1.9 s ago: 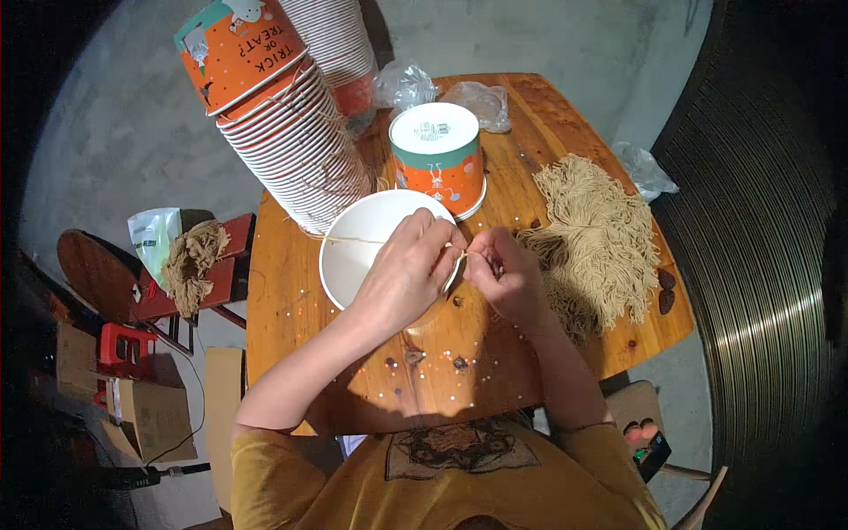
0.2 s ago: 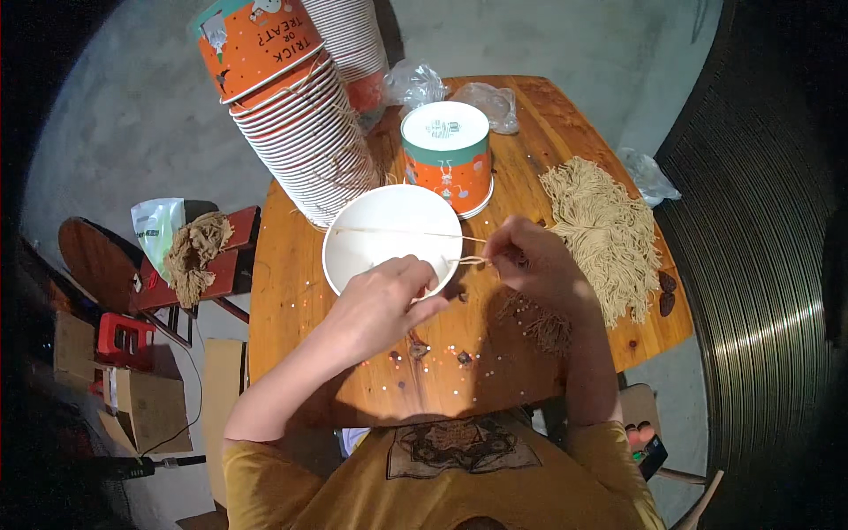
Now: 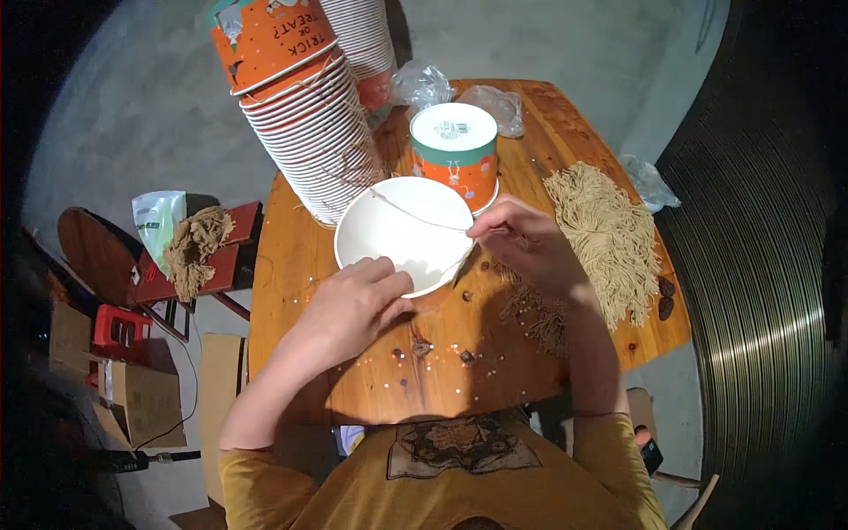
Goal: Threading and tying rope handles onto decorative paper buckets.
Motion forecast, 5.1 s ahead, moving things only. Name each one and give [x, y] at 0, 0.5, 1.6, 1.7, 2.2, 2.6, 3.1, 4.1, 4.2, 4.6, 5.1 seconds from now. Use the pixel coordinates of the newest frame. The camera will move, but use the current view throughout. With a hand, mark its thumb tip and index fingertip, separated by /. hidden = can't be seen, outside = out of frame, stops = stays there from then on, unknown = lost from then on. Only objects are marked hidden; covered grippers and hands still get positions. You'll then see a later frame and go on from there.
orange Halloween paper bucket: [404, 238] [392, 236] [312, 186] [295, 111] outside [276, 30] [273, 39] stops
orange Halloween paper bucket: [454, 156] [454, 156] [454, 156] [454, 156] [454, 156] [454, 156] [428, 158] [485, 132] [494, 120] [573, 130] [450, 249]
left hand: [411, 307]/[399, 291] [441, 261]/[436, 262] [253, 101]/[266, 81] [222, 46]/[237, 29] outside [263, 58]/[230, 46] [377, 200]/[378, 197] [444, 181]/[455, 182] [439, 181]/[450, 182] [429, 183]/[438, 186] [468, 322]/[474, 288]
right hand: [486, 241]/[478, 237] [456, 247]/[447, 236] [385, 249]/[402, 125] [375, 186]/[413, 33] outside [327, 40]/[335, 16] [454, 147]/[462, 142] [525, 103]/[535, 107] [536, 87]/[544, 92] [660, 141]/[648, 140] [538, 251]/[533, 246]

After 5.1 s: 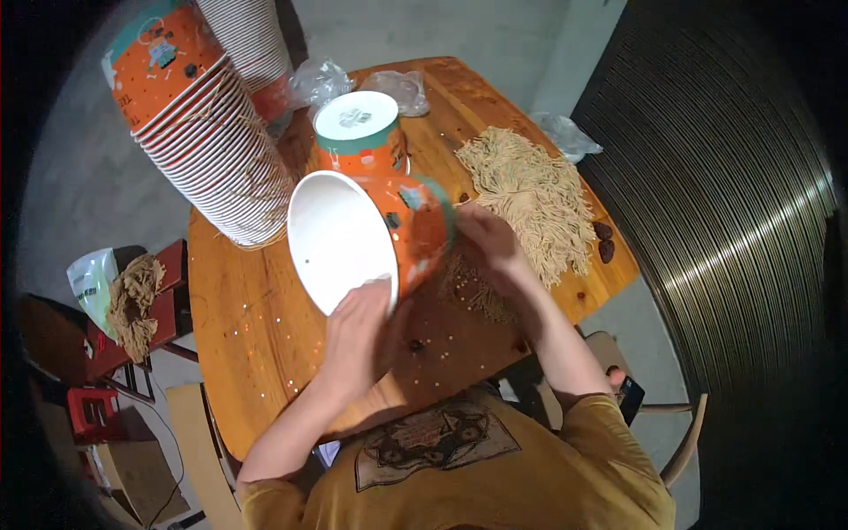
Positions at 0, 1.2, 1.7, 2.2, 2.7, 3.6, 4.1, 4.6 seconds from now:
orange Halloween paper bucket: [371, 242] [325, 235] [330, 236] [328, 238] [328, 238] [328, 238] [327, 237] [314, 246]
piece of tan twine: hidden hidden [471, 202] [442, 276] [415, 277] [423, 292] [416, 252] [378, 245]
left hand: [405, 311]/[402, 276] [367, 292]/[366, 256] [369, 298]/[369, 261] [441, 306]/[451, 292] [377, 321]/[374, 324] [392, 304]/[384, 296] [380, 269]/[367, 243] [344, 267]/[346, 234]
right hand: [462, 224]/[456, 220] [478, 188]/[481, 186] [481, 195]/[482, 198] [456, 262]/[453, 249] [464, 246]/[461, 237] [417, 292]/[413, 289] [414, 256]/[424, 254] [378, 251]/[388, 246]

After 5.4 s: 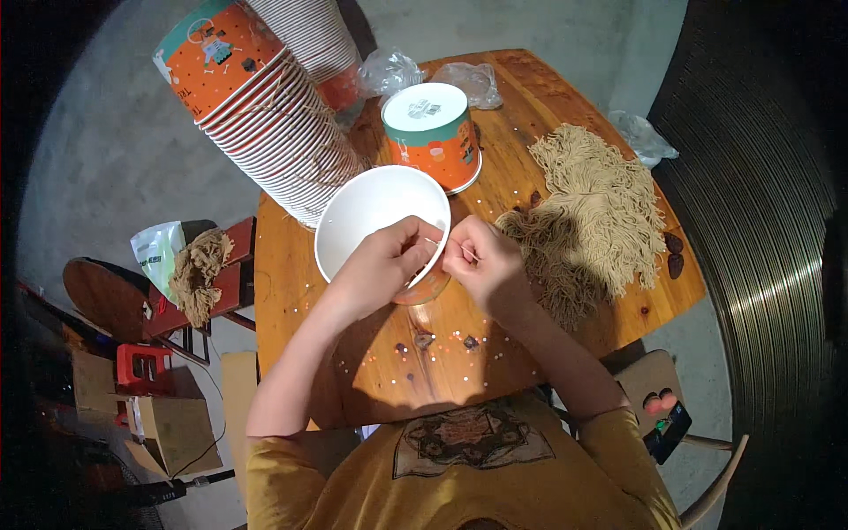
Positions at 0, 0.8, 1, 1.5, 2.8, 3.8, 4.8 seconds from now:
orange Halloween paper bucket: [384, 235] [397, 234] [402, 232] [408, 233] [412, 232] stops
piece of tan twine: [449, 246] [467, 247] [470, 234] [481, 232] [487, 222] [491, 224] [493, 225]
left hand: [432, 243]/[434, 242] [457, 203]/[455, 216] [461, 219]/[465, 219] [463, 235]/[466, 222] [477, 225]/[476, 221] [478, 225]/[482, 222] [486, 220]/[488, 226]
right hand: [451, 247]/[463, 246] [477, 252]/[485, 250] [476, 237]/[483, 236] [490, 232]/[490, 227] [487, 228]/[492, 227] [497, 220]/[494, 228] [494, 210]/[497, 219]

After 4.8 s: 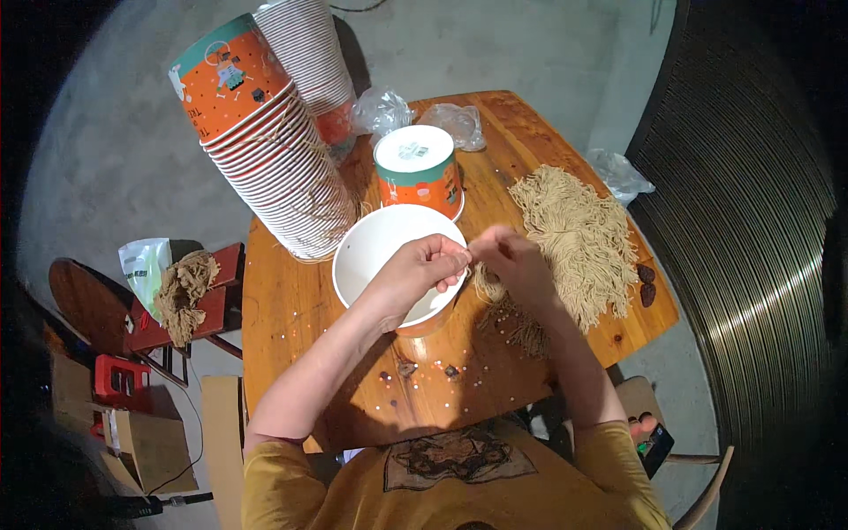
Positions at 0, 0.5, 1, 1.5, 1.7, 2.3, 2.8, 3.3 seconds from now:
left hand: [466, 257]/[467, 262] [464, 258]/[467, 258] [463, 262]/[464, 257] [459, 262]/[457, 252] [454, 260]/[453, 252] [457, 275]/[458, 261] [453, 267]/[447, 260] [457, 264]/[447, 260]
right hand: [472, 248]/[475, 256] [460, 280]/[469, 279] [473, 273]/[478, 269] [470, 266]/[479, 263] stops

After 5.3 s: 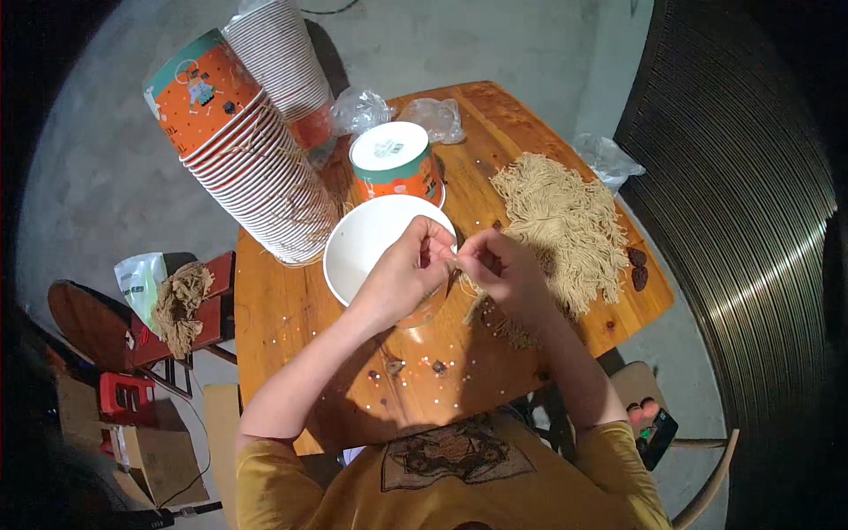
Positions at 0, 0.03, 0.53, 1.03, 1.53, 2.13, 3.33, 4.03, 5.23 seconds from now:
orange Halloween paper bucket: [391, 258] [390, 258] [393, 256] [394, 255] [392, 255] [395, 255] [397, 256] [396, 255] [367, 253]
piece of tan twine: [458, 262] [458, 262] [461, 262] [460, 266] [464, 267] [468, 264] [461, 257] [465, 260] [410, 248]
left hand: [451, 263]/[445, 244] [451, 264]/[446, 245] [443, 261]/[434, 240] [440, 259]/[434, 246] [444, 262]/[439, 259] [446, 263]/[444, 259] [449, 254]/[441, 246] [439, 252]/[430, 243] [404, 274]/[394, 277]
right hand: [465, 259]/[467, 260] [464, 260]/[466, 260] [456, 270]/[460, 257] [463, 265]/[467, 257] [469, 265]/[474, 251] [480, 255]/[484, 250] [464, 260]/[470, 250] [489, 272]/[494, 260] [425, 229]/[426, 229]

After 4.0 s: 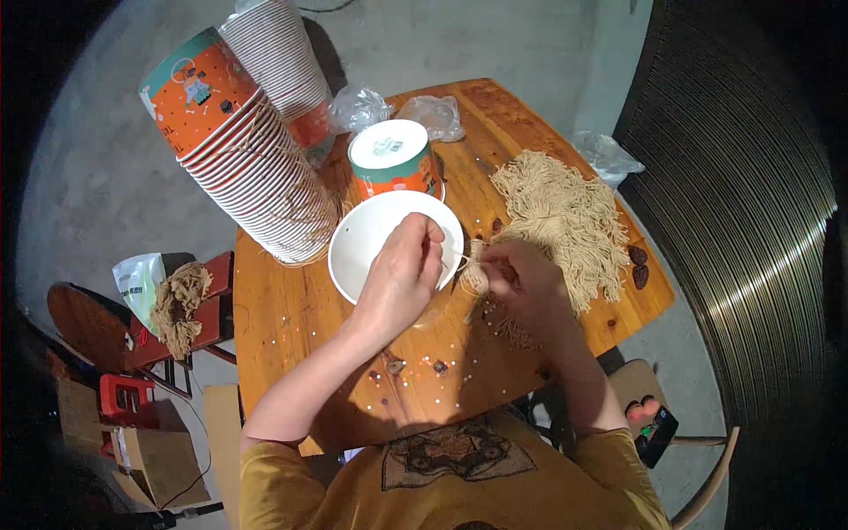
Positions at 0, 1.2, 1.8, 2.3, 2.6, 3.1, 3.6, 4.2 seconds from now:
orange Halloween paper bucket: [396, 256] [367, 254] [364, 251] [376, 251] [372, 246] [364, 263] [355, 255] [355, 255]
piece of tan twine: [465, 260] [410, 247] [402, 241] [410, 241] [415, 214] [440, 222] [430, 229] [438, 267]
left hand: [439, 252]/[430, 242] [404, 274]/[393, 276] [375, 294]/[371, 288] [365, 294]/[365, 287] [312, 259]/[314, 257] [351, 260]/[352, 246] [461, 271]/[470, 284] [441, 245]/[416, 257]
right hand: [489, 271]/[494, 259] [425, 228]/[426, 228] [427, 208]/[433, 210] [437, 204]/[432, 201] [529, 184]/[514, 170] [518, 197]/[509, 196] [478, 218]/[477, 215] [447, 248]/[440, 240]

